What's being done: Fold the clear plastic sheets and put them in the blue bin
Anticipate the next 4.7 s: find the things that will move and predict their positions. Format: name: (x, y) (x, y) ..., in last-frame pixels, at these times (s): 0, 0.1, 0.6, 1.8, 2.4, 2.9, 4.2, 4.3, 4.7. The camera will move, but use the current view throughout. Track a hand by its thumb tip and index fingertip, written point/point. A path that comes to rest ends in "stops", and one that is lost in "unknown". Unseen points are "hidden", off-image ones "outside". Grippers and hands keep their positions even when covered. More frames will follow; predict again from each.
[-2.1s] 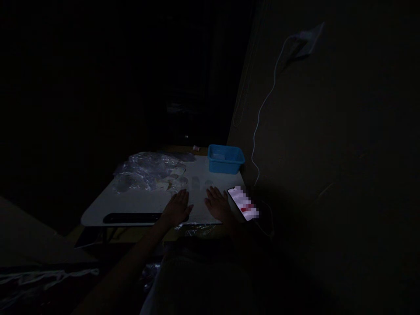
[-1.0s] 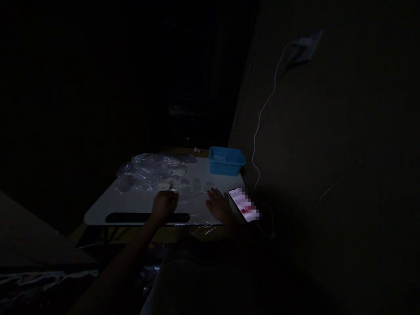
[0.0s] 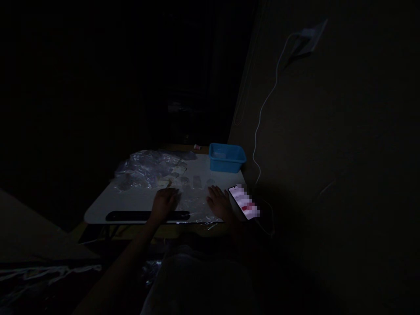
left hand: (176, 194)/(178, 192) (179, 195)/(180, 192) (180, 198)/(179, 193) (185, 202)/(181, 191) (188, 206)/(184, 192) (188, 205)/(182, 190) (188, 208)/(182, 190) (188, 208)/(182, 191) (187, 194)/(190, 189)
right hand: (208, 198)/(208, 188) (208, 198)/(208, 188) (215, 195)/(213, 185) (218, 199)/(212, 190) (215, 198)/(213, 189) (209, 199)/(210, 190) stops

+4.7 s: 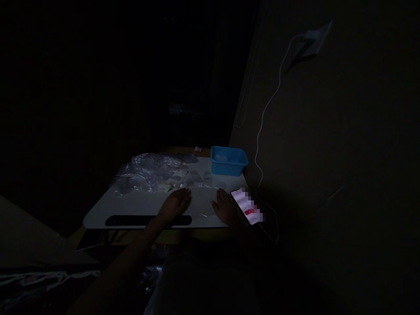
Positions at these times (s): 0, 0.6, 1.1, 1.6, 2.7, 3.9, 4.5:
clear plastic sheet: (199, 203) (201, 203) (202, 206) (202, 210) (204, 211) stops
left hand: (189, 198)/(191, 192) (193, 205)/(189, 191) (192, 204)/(192, 196) (192, 205)/(193, 197) (196, 204)/(196, 194) (190, 201)/(194, 193) (195, 207)/(197, 197)
right hand: (213, 202)/(217, 191) (213, 202)/(217, 191) (216, 202)/(214, 195) (215, 205)/(212, 198) (215, 203)/(213, 195) (225, 204)/(220, 195) (227, 199)/(223, 202)

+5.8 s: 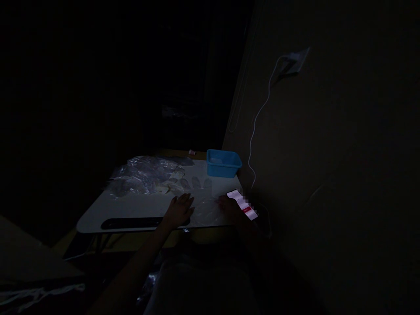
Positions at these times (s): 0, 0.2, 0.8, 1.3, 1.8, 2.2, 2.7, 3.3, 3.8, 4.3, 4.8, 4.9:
left hand: (193, 208)/(193, 199) (193, 208)/(193, 199) (193, 208)/(194, 199) (193, 208)/(195, 199) (191, 202)/(193, 192) (203, 204)/(205, 197) stops
right hand: (219, 198)/(216, 199) (217, 196)/(216, 190) (214, 204)/(212, 184) (214, 204)/(214, 183) (208, 206)/(208, 186) (212, 207)/(211, 186) (219, 215)/(214, 200) (221, 224)/(215, 209) (218, 216)/(215, 216) (217, 216)/(214, 218) (216, 214)/(213, 216) (215, 211)/(213, 214)

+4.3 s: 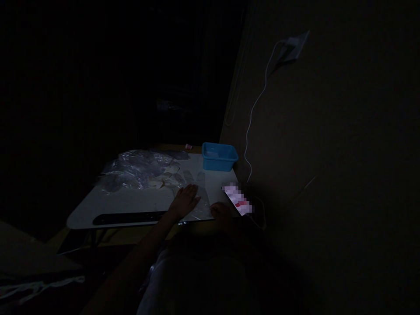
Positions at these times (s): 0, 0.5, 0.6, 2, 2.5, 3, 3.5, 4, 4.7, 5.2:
clear plastic sheet: (199, 203) (200, 202) (201, 202) (200, 204) (199, 204) (199, 203) (199, 204) (195, 204) (190, 203) (193, 202)
left hand: (199, 198)/(198, 188) (199, 199)/(200, 191) (199, 199)/(200, 191) (198, 200)/(199, 190) (198, 200)/(199, 190) (198, 200)/(198, 190) (198, 200)/(199, 190) (195, 201)/(198, 189) (170, 189)/(169, 187) (187, 196)/(186, 187)
right hand: (212, 210)/(209, 212) (211, 207)/(208, 210) (210, 204)/(208, 207) (209, 215)/(208, 195) (208, 205)/(208, 194) (202, 201)/(203, 185) (209, 220)/(208, 196) (193, 198)/(193, 187) (198, 199)/(198, 190) (199, 199)/(199, 189)

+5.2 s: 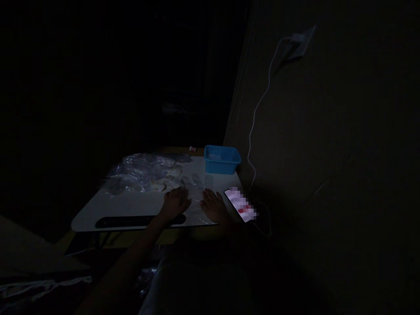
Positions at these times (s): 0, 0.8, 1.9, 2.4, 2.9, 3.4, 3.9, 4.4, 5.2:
left hand: (189, 200)/(188, 191) (196, 211)/(199, 196) (193, 204)/(194, 193) (185, 198)/(188, 191) stops
right hand: (201, 203)/(201, 193) (201, 203)/(201, 192) (198, 200)/(196, 192) (198, 199)/(196, 190) (198, 199)/(197, 190) (198, 199)/(197, 190) (199, 199)/(197, 190) (199, 198)/(197, 190) (216, 189)/(215, 181)

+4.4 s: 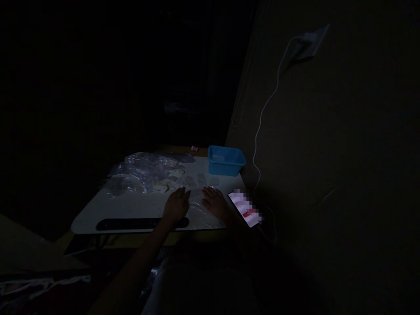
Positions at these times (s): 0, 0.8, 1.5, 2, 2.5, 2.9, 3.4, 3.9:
smartphone with lit screen: (245, 208) (245, 208) (245, 208) (245, 208) (241, 206) (234, 195) stops
left hand: (186, 200)/(190, 191) (185, 198)/(189, 191) (183, 199)/(186, 194) (184, 228)/(192, 219) (187, 227)/(194, 216) (186, 227)/(193, 215) (186, 228)/(191, 223) (186, 230)/(191, 228)
right hand: (202, 200)/(200, 192) (220, 191)/(218, 183) (218, 211)/(214, 198) (221, 229)/(217, 210) (238, 210)/(242, 195) (231, 198)/(236, 187) (226, 232)/(221, 215) (218, 231)/(213, 221)

